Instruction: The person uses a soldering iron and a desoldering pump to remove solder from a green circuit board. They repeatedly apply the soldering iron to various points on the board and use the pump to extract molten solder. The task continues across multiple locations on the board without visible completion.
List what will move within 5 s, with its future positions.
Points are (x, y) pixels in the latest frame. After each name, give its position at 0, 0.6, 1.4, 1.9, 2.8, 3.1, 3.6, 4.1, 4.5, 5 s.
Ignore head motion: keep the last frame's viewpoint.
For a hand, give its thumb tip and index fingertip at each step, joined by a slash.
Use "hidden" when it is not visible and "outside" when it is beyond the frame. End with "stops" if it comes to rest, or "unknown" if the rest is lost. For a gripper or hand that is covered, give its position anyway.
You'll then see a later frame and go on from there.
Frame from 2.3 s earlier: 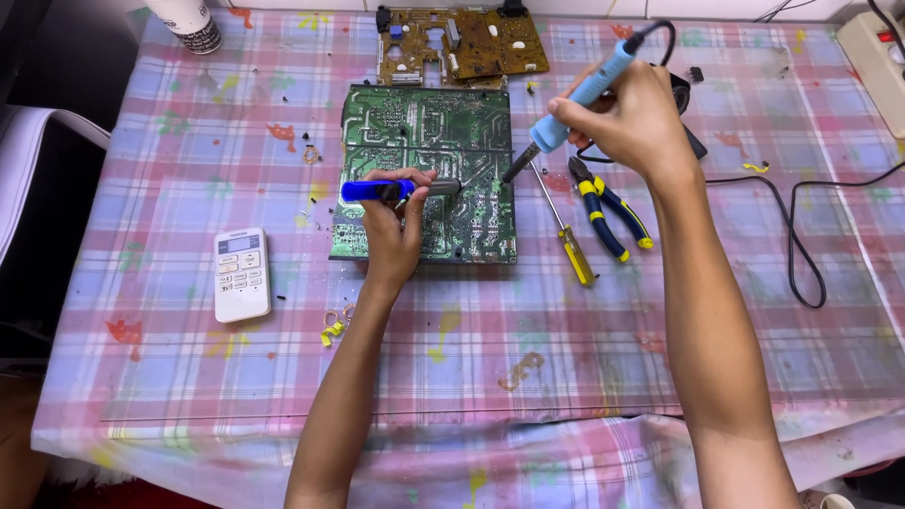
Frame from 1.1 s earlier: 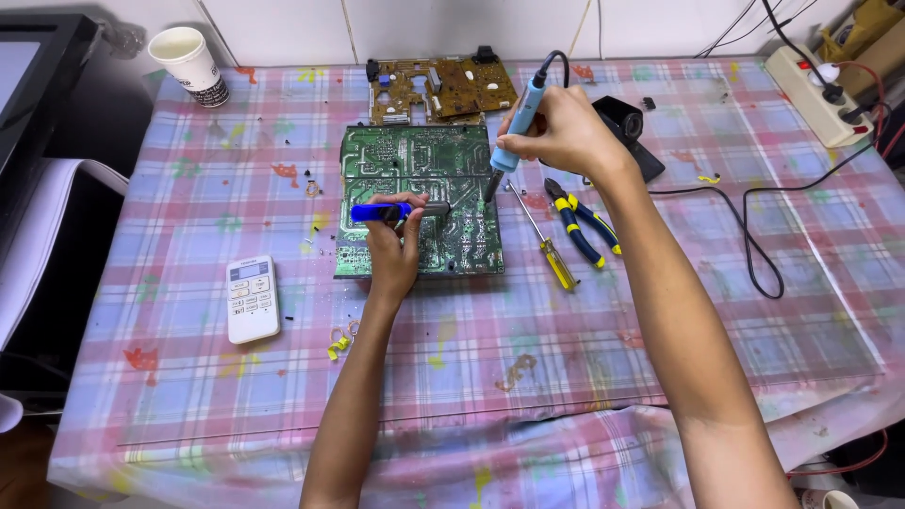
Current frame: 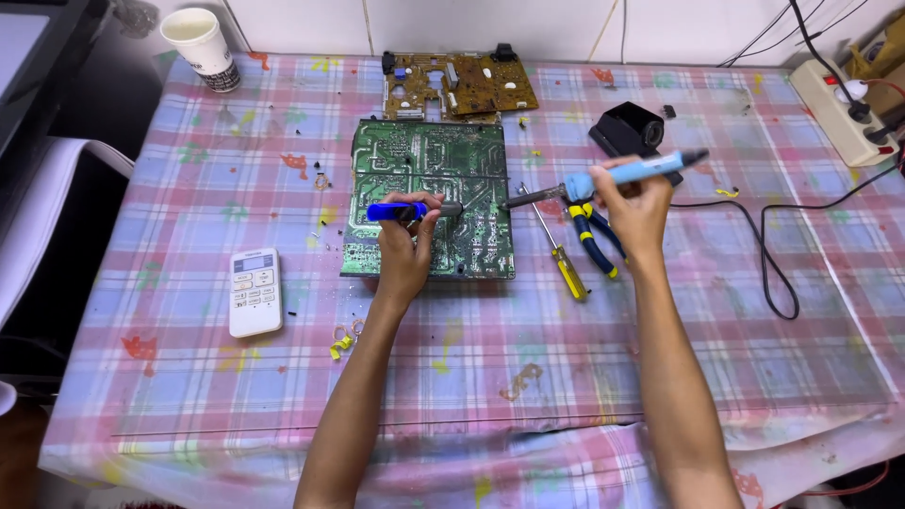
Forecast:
light blue soldering iron: (605, 180) (598, 220) (589, 217) (587, 204) (583, 197) (580, 219) (574, 219) (528, 173) (503, 156) (496, 153)
blue and grey desoldering pump: (414, 211) (413, 211) (415, 210) (415, 210) (389, 215) stops
left hand: (436, 209)/(415, 199) (436, 208)/(415, 199) (437, 208)/(416, 200) (437, 209)/(416, 200) (415, 208)/(388, 203) (414, 210)/(386, 205) (415, 210)/(392, 204) (413, 212)/(393, 205) (402, 207)/(382, 200) (403, 207)/(381, 200)
right hand: (592, 168)/(597, 166) (600, 205)/(599, 212) (596, 204)/(592, 208) (588, 186)/(586, 196) (577, 182)/(576, 193) (584, 203)/(580, 211) (576, 201)/(572, 211) (500, 180)/(506, 179) (486, 173)/(487, 168) (480, 176)/(487, 163)

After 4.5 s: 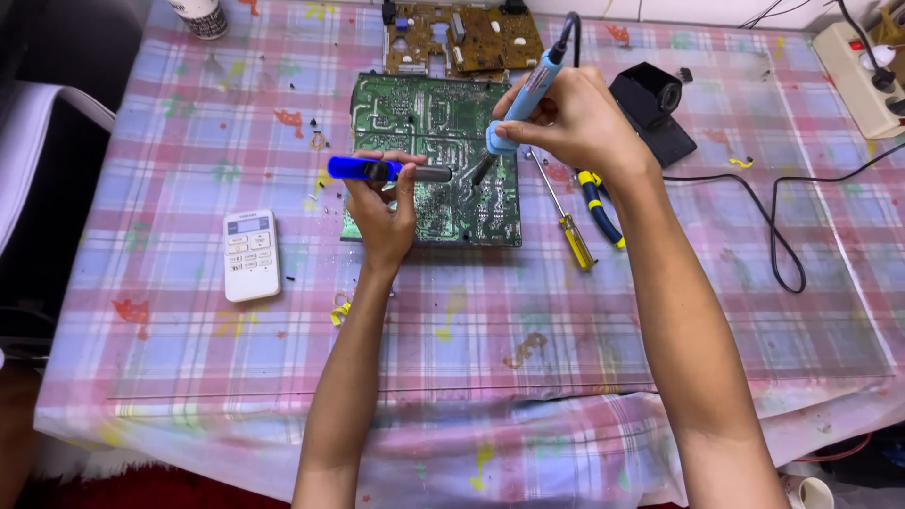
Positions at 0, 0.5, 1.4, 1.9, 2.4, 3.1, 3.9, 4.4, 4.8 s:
blue and grey desoldering pump: (389, 171) (390, 171) (395, 172) (399, 173) (411, 176) stops
left hand: (407, 165)/(386, 157) (408, 166)/(385, 157) (413, 168)/(389, 157) (416, 170)/(395, 159) (431, 174)/(410, 162) stops

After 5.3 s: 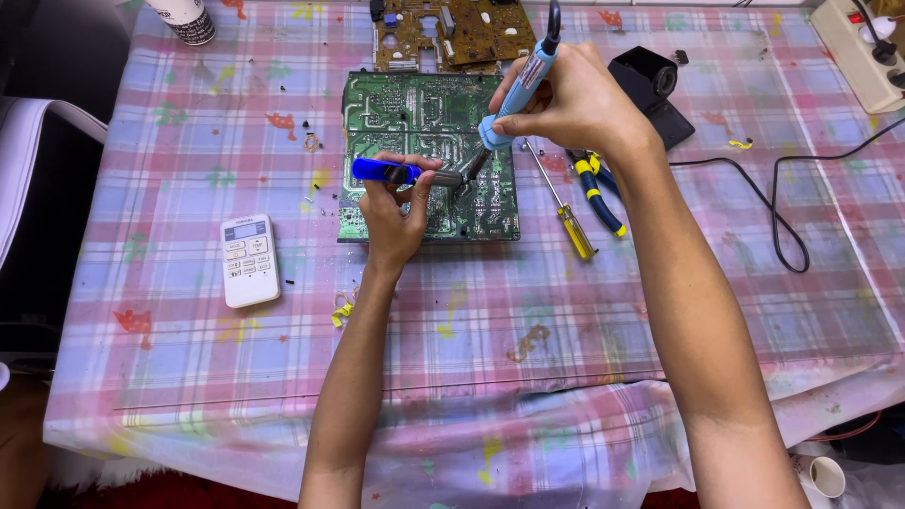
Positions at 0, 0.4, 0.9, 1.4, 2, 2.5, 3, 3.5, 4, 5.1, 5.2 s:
light blue soldering iron: (512, 105) (517, 110) (537, 186) (544, 205) (559, 202) (609, 153) (595, 167) (590, 180) (588, 177) (589, 168) (588, 168)
blue and grey desoldering pump: (407, 174) (406, 173) (401, 173) (405, 174) (410, 176) (451, 165) (458, 120) (310, 172) (323, 177) (316, 175) (316, 176)
left hand: (429, 174)/(407, 161) (429, 174)/(407, 160) (421, 172)/(397, 159) (424, 172)/(401, 159) (430, 174)/(407, 162) (484, 178)/(466, 161) (483, 131)/(471, 121) (321, 158)/(296, 161) (339, 162)/(313, 165) (329, 161)/(305, 163) (328, 163)/(305, 164)
right hand: (494, 132)/(497, 116) (496, 132)/(502, 118) (517, 188)/(522, 182) (523, 203)/(526, 202) (547, 200)/(549, 191) (615, 144)/(619, 144) (601, 159)/(605, 159) (592, 167)/(596, 169) (597, 165)/(598, 168) (592, 154)/(595, 156) (595, 154)/(596, 155)

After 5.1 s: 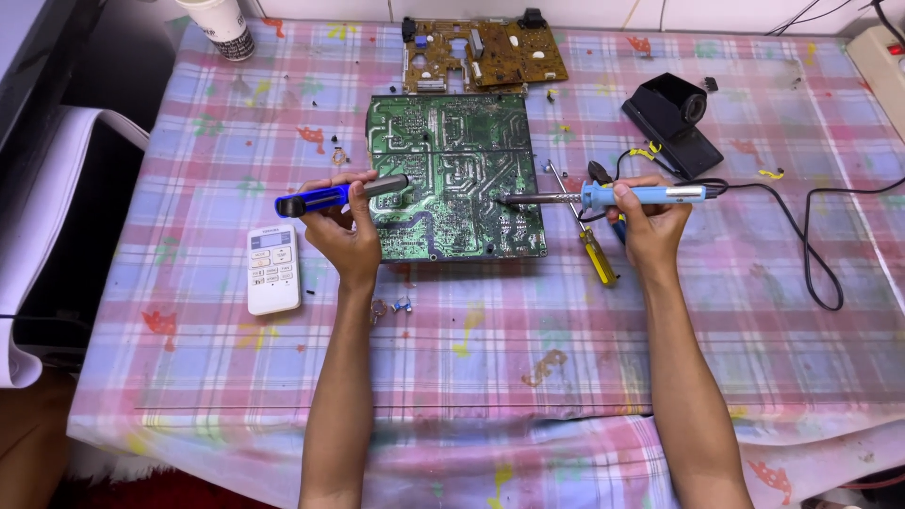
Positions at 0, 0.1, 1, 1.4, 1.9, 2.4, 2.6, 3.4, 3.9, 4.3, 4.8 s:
light blue soldering iron: (612, 195) (612, 195) (609, 199) (589, 155) (564, 142) (551, 131) (541, 126) (545, 120) (549, 142) (537, 137) (546, 134)
right hand: (616, 182)/(619, 183) (619, 182)/(620, 182) (611, 183)/(616, 186) (574, 149)/(582, 143) (546, 158)/(551, 146) (535, 144)/(540, 136) (524, 143)/(530, 134) (515, 119)/(548, 145) (539, 132)/(536, 136) (518, 138)/(527, 130) (530, 138)/(535, 131)

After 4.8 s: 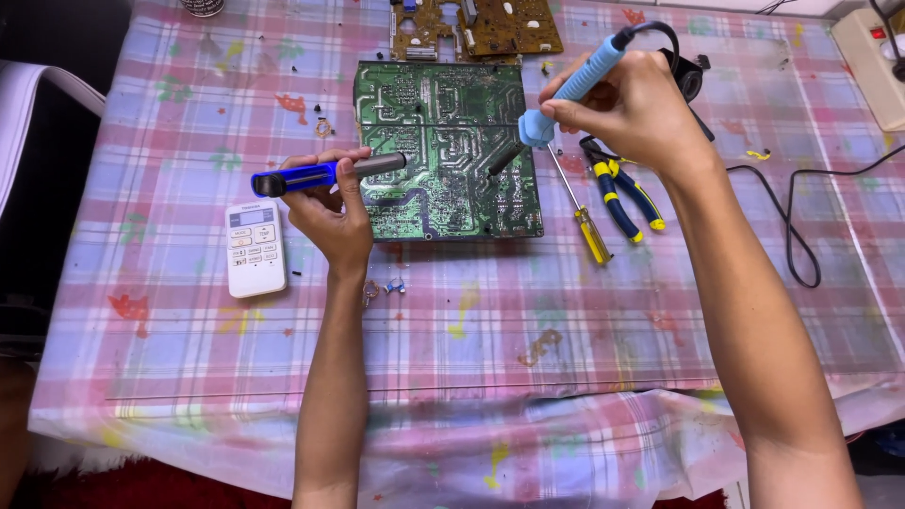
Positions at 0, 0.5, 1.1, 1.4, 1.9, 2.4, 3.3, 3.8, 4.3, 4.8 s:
light blue soldering iron: (559, 105) (561, 103) (545, 114) (533, 102) (539, 107) (539, 101) (541, 102) (555, 87) (550, 105) (553, 115)
blue and grey desoldering pump: (330, 173) (340, 174) (319, 186) (300, 175) (339, 194) (326, 203) (337, 198) (324, 199) (340, 189) (347, 173)
left hand: (345, 160)/(319, 162) (355, 160)/(329, 162) (340, 159)/(321, 153) (316, 166)/(296, 165) (375, 189)/(349, 205) (334, 186)/(305, 208) (355, 179)/(310, 193) (339, 188)/(305, 211) (362, 165)/(343, 179) (378, 162)/(305, 119)
right hand: (541, 109)/(547, 102) (538, 105)/(546, 102) (524, 125)/(529, 114) (515, 112)/(515, 104) (520, 122)/(524, 104) (522, 108)/(524, 97) (526, 108)/(526, 94) (530, 86)/(540, 88) (530, 112)/(533, 107) (536, 119)/(535, 112)

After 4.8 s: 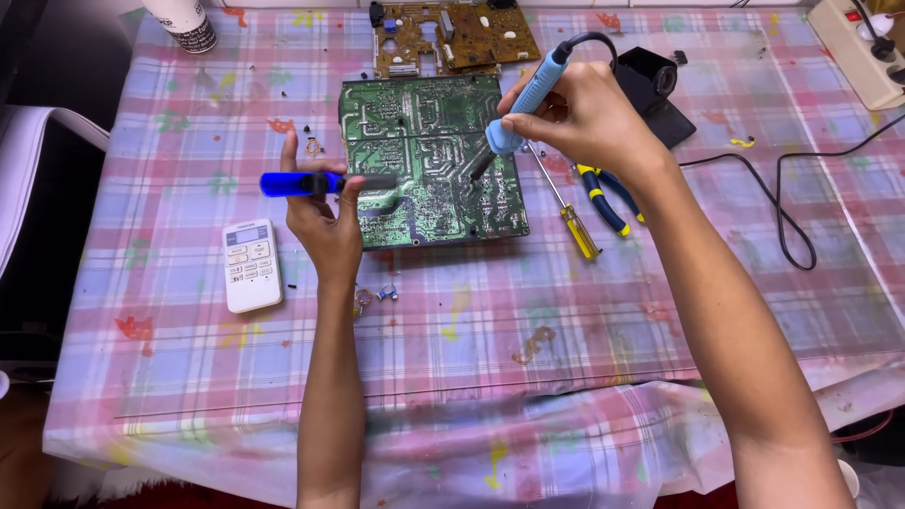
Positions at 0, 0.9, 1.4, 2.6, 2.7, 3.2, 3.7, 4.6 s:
light blue soldering iron: (520, 115) (568, 130) (582, 160) (587, 179) (586, 180) (587, 182) (581, 185) (553, 151)
blue and grey desoldering pump: (330, 184) (403, 188) (412, 189) (328, 165) stops
left hand: (358, 172)/(286, 136) (419, 191)/(392, 181) (430, 192)/(405, 183) (345, 155)/(315, 156) stops
right hand: (505, 120)/(504, 114) (557, 122)/(560, 125) (582, 149)/(584, 146) (605, 166)/(598, 170) (604, 166)/(597, 168) (608, 167)/(600, 169) (598, 173)/(593, 175) (541, 146)/(551, 146)

